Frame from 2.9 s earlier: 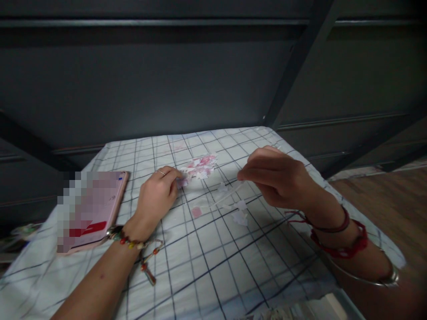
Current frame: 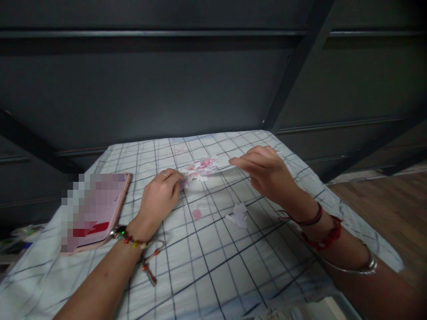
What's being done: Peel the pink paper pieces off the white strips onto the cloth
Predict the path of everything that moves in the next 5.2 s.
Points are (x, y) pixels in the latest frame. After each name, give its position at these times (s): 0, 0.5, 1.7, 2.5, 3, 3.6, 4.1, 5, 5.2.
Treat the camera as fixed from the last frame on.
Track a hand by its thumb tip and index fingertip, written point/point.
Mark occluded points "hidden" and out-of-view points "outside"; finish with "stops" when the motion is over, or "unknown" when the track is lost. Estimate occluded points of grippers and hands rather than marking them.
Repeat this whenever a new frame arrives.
white tweezers: (227, 168) (217, 171) (229, 168) (230, 171) (233, 167) (238, 163) (237, 165) (232, 166) (231, 168)
left hand: (175, 183)/(185, 182) (166, 180)/(175, 175) (161, 182)/(169, 175) (162, 182)/(171, 176) stops
right hand: (249, 164)/(228, 166) (237, 171)/(222, 173) (254, 165)/(234, 169) (255, 167)/(234, 169) (257, 165)/(236, 167) (258, 163)/(240, 162) (258, 163)/(240, 163) (252, 164)/(236, 164) (254, 165)/(236, 167)

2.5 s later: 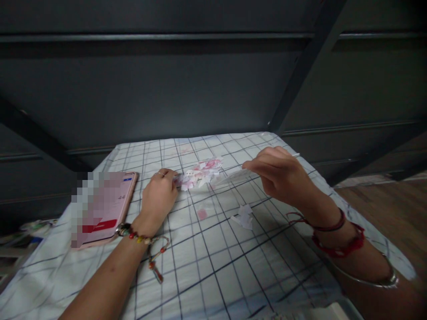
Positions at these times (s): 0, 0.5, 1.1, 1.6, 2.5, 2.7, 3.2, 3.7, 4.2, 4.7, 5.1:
white tweezers: (238, 172) (241, 168) (245, 165) (244, 166) (238, 167) (238, 169) (236, 168) (236, 168) (240, 168) stops
right hand: (263, 168)/(242, 171) (264, 167)/(244, 168) (266, 165)/(247, 163) (266, 165)/(247, 164) (260, 165)/(243, 165) (261, 167)/(243, 169) (260, 165)/(242, 167) (260, 166)/(241, 168) (264, 166)/(244, 168) stops

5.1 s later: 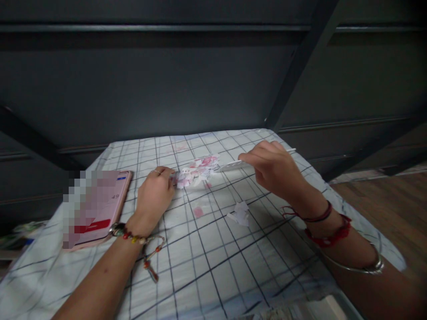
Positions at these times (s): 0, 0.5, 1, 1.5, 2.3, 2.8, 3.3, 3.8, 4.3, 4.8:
white tweezers: (235, 164) (233, 165) (233, 164) (236, 164) (232, 167) (237, 171) (236, 177) (235, 170) stops
right hand: (258, 162)/(239, 162) (256, 162)/(238, 164) (257, 160)/(239, 162) (259, 161)/(240, 163) (255, 163)/(236, 168) (257, 164)/(238, 170) (255, 168)/(236, 175) stops

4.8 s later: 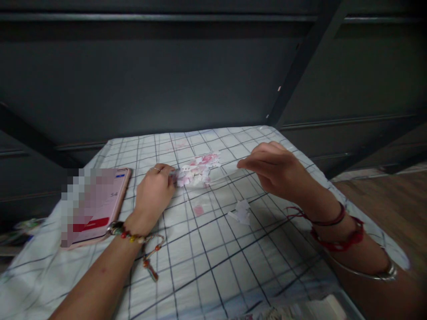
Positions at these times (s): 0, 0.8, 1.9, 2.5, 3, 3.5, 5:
white tweezers: (234, 171) (239, 169) (243, 161) (241, 170) (239, 168) (237, 169) (243, 173)
small pale paper piece: hidden hidden hidden (207, 176) (207, 179) (207, 186) (210, 190)
right hand: (255, 163)/(237, 170) (261, 160)/(243, 169) (266, 157)/(247, 162) (263, 162)/(242, 167) (261, 163)/(240, 167) (260, 161)/(240, 166) (267, 164)/(247, 172)

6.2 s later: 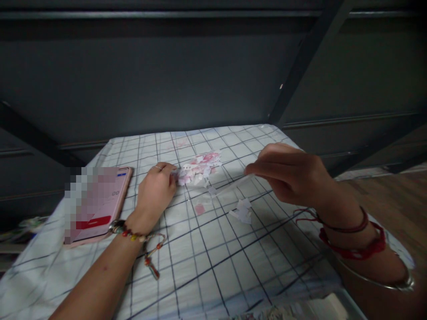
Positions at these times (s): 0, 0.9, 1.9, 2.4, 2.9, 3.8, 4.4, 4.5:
white tweezers: (242, 180) (241, 174) (243, 168) (244, 168) (236, 171) (248, 177) (240, 181) (239, 179)
small pale paper piece: (212, 191) (211, 191) (214, 183) (215, 181) (214, 173) stops
right hand: (263, 168)/(244, 175) (264, 164)/(243, 171) (265, 160)/(245, 165) (268, 159)/(248, 165) (257, 164)/(238, 171) (267, 166)/(251, 173) (260, 165)/(244, 177) (259, 164)/(243, 176)

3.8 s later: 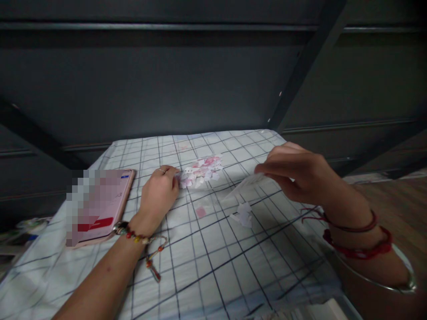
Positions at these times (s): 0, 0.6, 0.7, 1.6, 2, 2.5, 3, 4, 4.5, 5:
white tweezers: (250, 180) (242, 184) (241, 183) (243, 164) (241, 164) (240, 163) (246, 166) (253, 172) (227, 170) (229, 175)
white paper scrap: hidden hidden hidden hidden hidden (210, 175) (221, 183) (239, 200) (243, 203) (243, 203)
left hand: (173, 177)/(179, 173) (173, 177)/(179, 173) (173, 178)/(179, 172) (172, 178)/(179, 173) (172, 178)/(179, 173) (172, 177)/(179, 173) (172, 177)/(179, 172) (187, 183)/(199, 181) (179, 180)/(189, 177) (180, 180)/(188, 177)
right hand: (268, 171)/(252, 177) (262, 169)/(246, 181) (260, 168)/(245, 179) (264, 163)/(243, 166) (262, 164)/(242, 165) (264, 159)/(245, 160) (266, 160)/(247, 166) (274, 160)/(258, 170) (249, 168)/(229, 172) (249, 170)/(229, 176)

